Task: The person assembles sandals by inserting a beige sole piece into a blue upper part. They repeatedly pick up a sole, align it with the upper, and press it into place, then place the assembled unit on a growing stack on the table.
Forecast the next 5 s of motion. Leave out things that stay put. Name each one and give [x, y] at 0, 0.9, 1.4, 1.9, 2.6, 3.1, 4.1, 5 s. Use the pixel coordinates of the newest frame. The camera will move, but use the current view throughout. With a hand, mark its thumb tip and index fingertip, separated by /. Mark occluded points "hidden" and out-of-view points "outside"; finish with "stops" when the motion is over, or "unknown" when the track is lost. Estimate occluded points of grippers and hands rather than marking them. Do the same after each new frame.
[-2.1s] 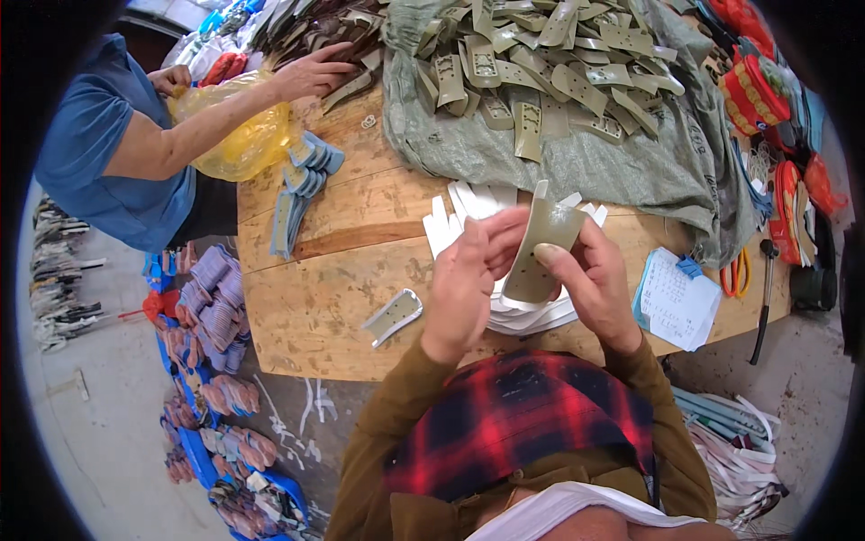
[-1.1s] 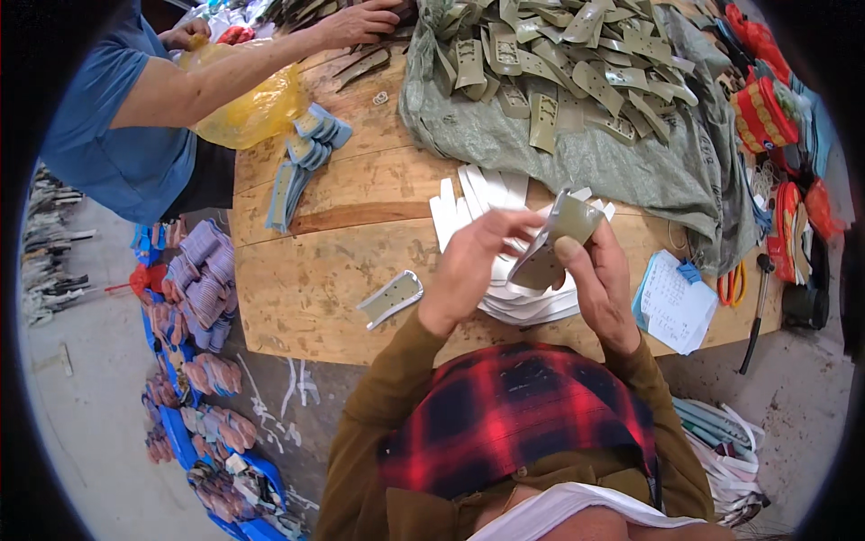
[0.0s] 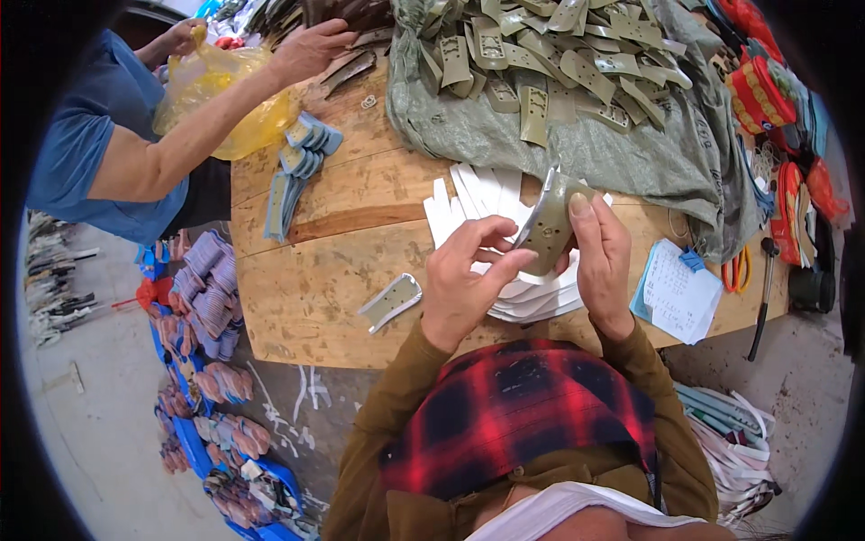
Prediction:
olive insert with white edging: [551, 225] [542, 243] [489, 242] [497, 279] [526, 249] [496, 229] [542, 247] [547, 272]
left hand: [523, 257]/[509, 223] [513, 231]/[533, 248] [498, 244]/[493, 218] [499, 268]/[489, 257] [498, 252]/[504, 234] [510, 242]/[502, 221] [462, 198]/[493, 212] [494, 246]/[484, 233]
right hand: [578, 200]/[552, 204] [562, 216]/[543, 217] [585, 252]/[559, 171] [520, 226]/[506, 221] [557, 227]/[535, 229] [564, 216]/[539, 213] [540, 235]/[549, 248] [541, 262]/[554, 276]

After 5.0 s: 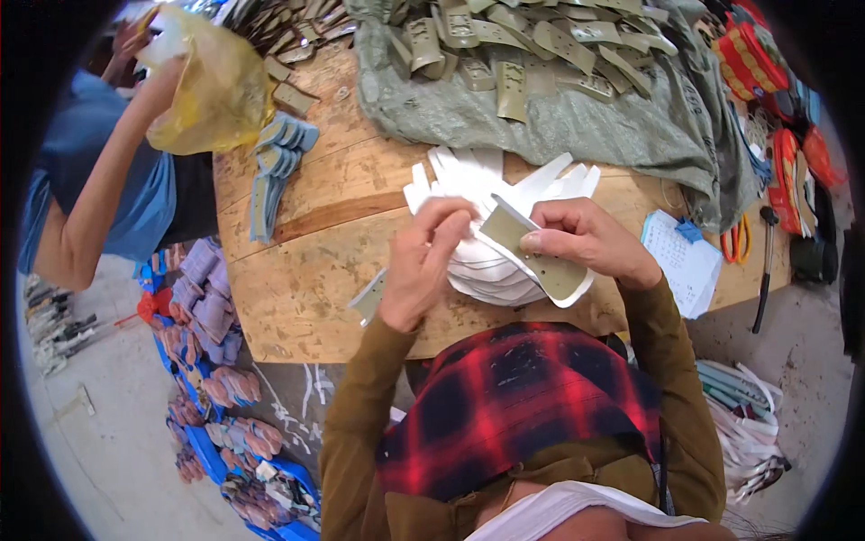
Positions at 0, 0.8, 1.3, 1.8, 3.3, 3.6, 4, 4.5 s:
olive insert with white edging: [369, 296] [369, 296] [369, 296] [369, 296] [369, 296] [343, 256] [330, 255] [330, 255]
olive insert with white edging: [534, 252] [523, 258] [535, 262] [517, 212] [332, 256] [324, 255] [308, 261] [308, 261]
white V-shaped strip: hidden hidden hidden hidden [513, 209] [505, 204] [506, 201] [494, 199]
left hand: [476, 228]/[466, 216] [508, 272]/[483, 245] [524, 255]/[528, 264] [490, 217]/[506, 203] [354, 271]/[325, 242] [366, 270]/[331, 249] [479, 271]/[465, 241] [474, 188]/[503, 188]
right hand: [527, 242]/[542, 255] [527, 221]/[541, 221] [533, 213]/[541, 217] [494, 234]/[500, 166] [547, 220]/[543, 199] [519, 226]/[524, 217] [518, 220]/[523, 215] [518, 194]/[515, 174]

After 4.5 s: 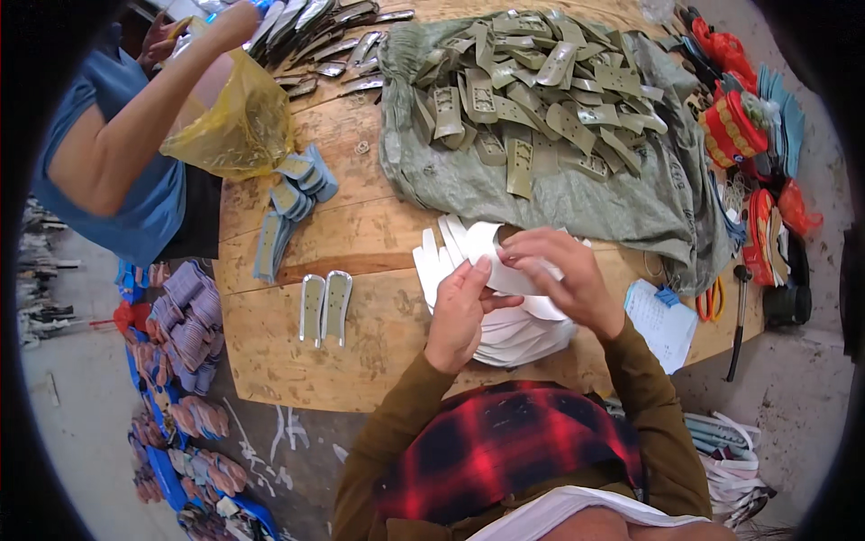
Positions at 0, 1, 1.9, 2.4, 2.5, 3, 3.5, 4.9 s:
olive perforated insert: [519, 168] [605, 159] [556, 253] [537, 263] [536, 263] [535, 264] [534, 311] [525, 294]
white V-shaped strip: [500, 270] [453, 258] [493, 273] [487, 273] [486, 272] [487, 271] [513, 280] [524, 280]
left hand: [482, 259]/[506, 260] [418, 248]/[444, 228] [477, 259]/[510, 239] [473, 265]/[504, 243] [474, 265]/[505, 245] [477, 268]/[508, 244] [495, 283]/[495, 273] [496, 298]/[512, 274]
right hand: [522, 267]/[521, 249] [602, 161]/[605, 155] [547, 272]/[548, 238] [531, 279]/[526, 247] [530, 281]/[525, 248] [528, 278]/[526, 248] [540, 317]/[539, 298] [531, 306]/[533, 289]

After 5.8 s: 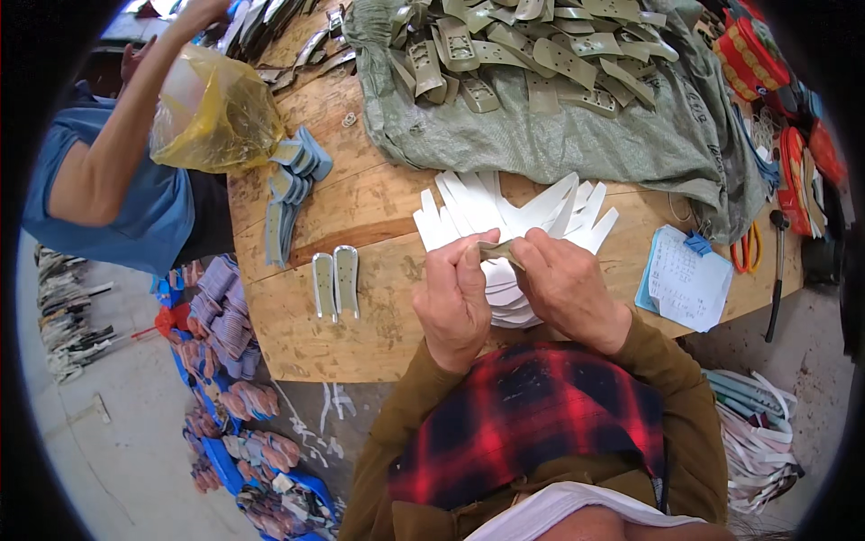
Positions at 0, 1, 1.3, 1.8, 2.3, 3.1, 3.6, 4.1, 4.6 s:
olive perforated insert: [501, 253] [525, 258] [529, 252] [515, 249] [504, 279] [529, 254] [510, 257] [506, 276] [543, 300]
white V-shaped strip: [495, 246] [512, 311] [508, 304] [492, 235] [519, 228] [530, 238] [516, 313] [505, 323] [580, 326]
left hand: [468, 251]/[473, 240] [508, 220]/[509, 238] [448, 208]/[495, 231] [522, 266]/[521, 246] [502, 271]/[493, 257] [511, 253]/[504, 245] [518, 263]/[518, 242] [490, 220]/[490, 242] [528, 313]/[518, 257]
right hand: [520, 266]/[519, 251] [523, 291]/[506, 245] [528, 274]/[515, 230] [520, 272]/[498, 235] [525, 229]/[509, 227] [559, 232]/[533, 233] [534, 243]/[520, 246] [516, 225]/[522, 245] [528, 295]/[547, 289]

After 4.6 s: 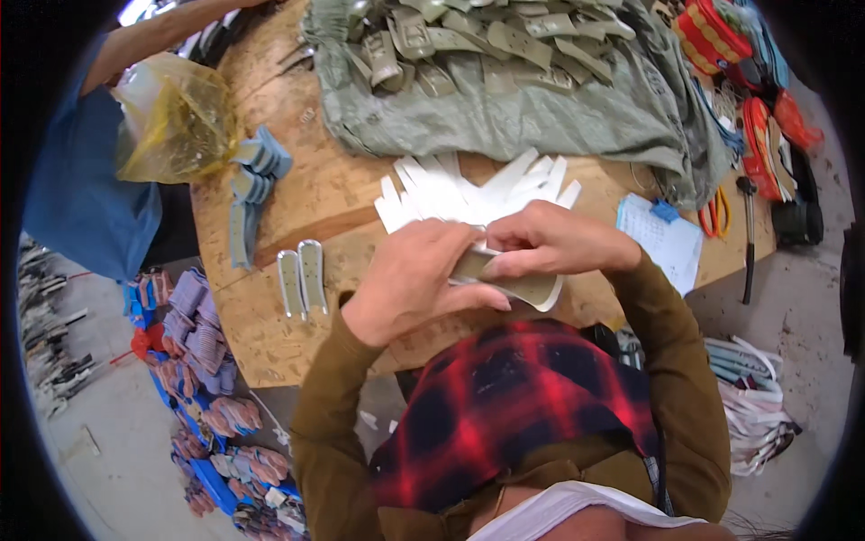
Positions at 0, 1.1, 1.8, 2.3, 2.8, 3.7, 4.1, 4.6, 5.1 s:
olive perforated insert: [511, 276] [529, 286] [513, 266] [473, 260] [473, 293] [294, 283] stops
white V-shaped strip: [551, 298] [548, 254] [497, 246] [482, 230] [467, 245] [305, 259] stops
white V-shaped strip: hidden hidden [474, 201] [474, 201] [474, 201] hidden hidden [394, 215] [429, 215]
olive perforated insert: hidden hidden hidden hidden hidden hidden hidden [523, 45] [553, 94]
left hand: [497, 288]/[481, 232] [514, 295]/[524, 293] [502, 269]/[501, 276] [437, 243]/[490, 268] [477, 283]/[494, 290] [407, 246]/[368, 225] [494, 229]/[512, 215] [366, 214]/[393, 189] [388, 210]/[417, 182]
right hand: [495, 270]/[514, 264] [499, 232]/[503, 236] [494, 210]/[499, 230] [500, 201]/[474, 208] [466, 255]/[460, 250] [547, 223]/[537, 214] [508, 224]/[491, 186] [534, 57]/[545, 42] [569, 105]/[573, 90]

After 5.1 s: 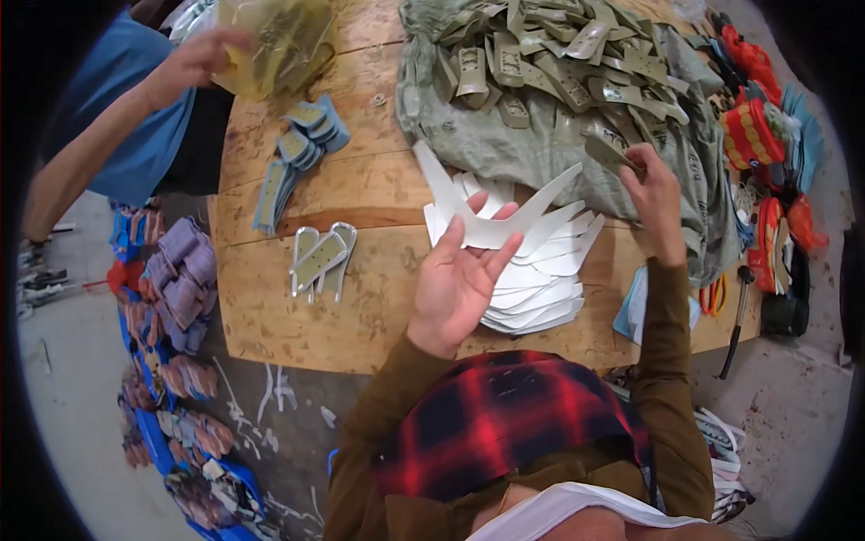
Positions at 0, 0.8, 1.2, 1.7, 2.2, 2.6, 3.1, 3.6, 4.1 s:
white V-shaped strip: [488, 233] [506, 242] [513, 246] [518, 248] [511, 239] [526, 254] [523, 262] [518, 315] [509, 319]
olive perforated insert: [612, 156] [664, 186] [565, 241] [568, 245] [552, 279] [544, 282] [539, 278] [548, 273] [533, 278]
left hand: [453, 217]/[484, 199] [475, 222]/[507, 211] [496, 233]/[529, 224] [502, 236]/[537, 227] [512, 235]/[510, 228] [520, 271]/[521, 254] [508, 285]/[522, 261] [525, 263]/[536, 251] [537, 229]/[537, 243]
right hand: [623, 170]/[630, 157] [660, 188]/[656, 178] [555, 254]/[549, 228] [557, 258]/[548, 233] [551, 289]/[562, 265] [548, 285]/[549, 269] [541, 287]/[545, 274] [545, 287]/[534, 265] [532, 288]/[525, 276]

